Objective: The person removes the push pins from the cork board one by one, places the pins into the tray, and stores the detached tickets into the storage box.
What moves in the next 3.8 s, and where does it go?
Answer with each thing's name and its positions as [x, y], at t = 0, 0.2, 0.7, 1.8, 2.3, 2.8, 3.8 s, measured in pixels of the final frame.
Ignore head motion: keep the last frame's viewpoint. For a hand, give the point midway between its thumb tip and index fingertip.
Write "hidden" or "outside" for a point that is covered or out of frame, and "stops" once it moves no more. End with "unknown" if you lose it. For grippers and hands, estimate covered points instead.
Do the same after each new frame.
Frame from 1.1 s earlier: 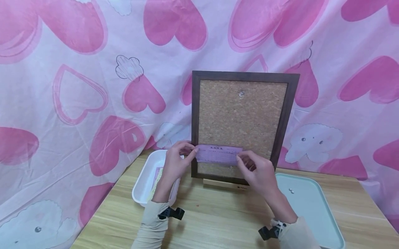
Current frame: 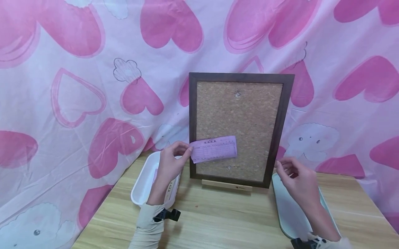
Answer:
purple paper ticket: [214, 149] [213, 150] [203, 154] [168, 166] [158, 172] [157, 178] [158, 185]
small clear push pin: [277, 162] [282, 163] [287, 170] [290, 173] [288, 177] [293, 179] hidden
left hand: [191, 149] [190, 149] [181, 145] [155, 146] [153, 154] [160, 161] [161, 163]
right hand: [281, 166] [285, 168] [291, 174] [293, 177] [292, 182] [297, 185] [299, 194]

